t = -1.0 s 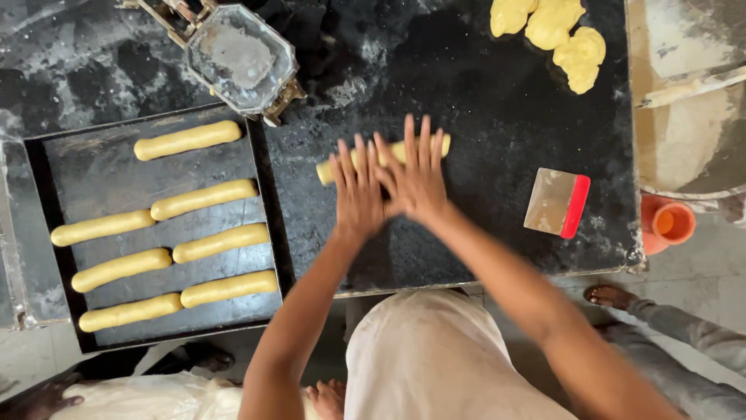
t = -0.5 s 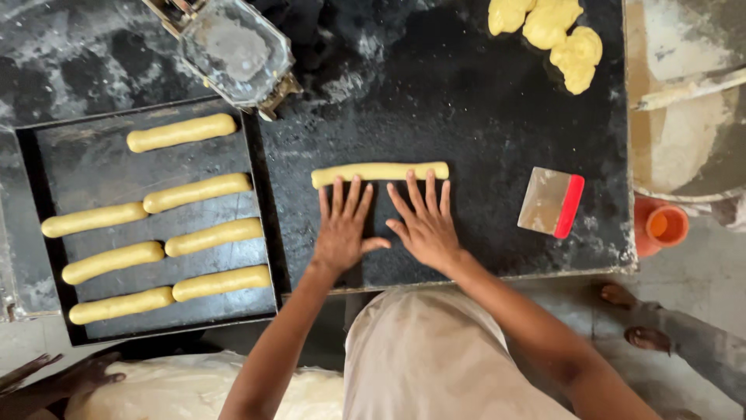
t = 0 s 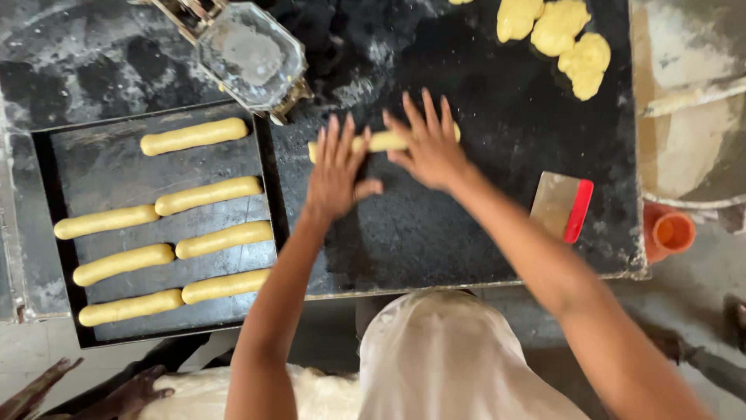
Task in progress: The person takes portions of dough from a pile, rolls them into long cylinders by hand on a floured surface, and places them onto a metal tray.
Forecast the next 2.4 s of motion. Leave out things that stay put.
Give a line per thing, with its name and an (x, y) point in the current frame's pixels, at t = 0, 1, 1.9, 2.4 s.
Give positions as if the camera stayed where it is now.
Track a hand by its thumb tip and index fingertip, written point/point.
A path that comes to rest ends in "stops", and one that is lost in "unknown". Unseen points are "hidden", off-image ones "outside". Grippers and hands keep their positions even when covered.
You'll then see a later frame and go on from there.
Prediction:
long yellow dough roll: (384, 141) (378, 118) (382, 158) (232, 174)
left hand: (384, 189)/(366, 129) (397, 138)/(356, 88) (330, 166)/(304, 148) (202, 168)/(171, 162)
right hand: (386, 156)/(383, 112) (395, 116)/(400, 78) (467, 160)/(467, 138) (287, 178)/(279, 159)

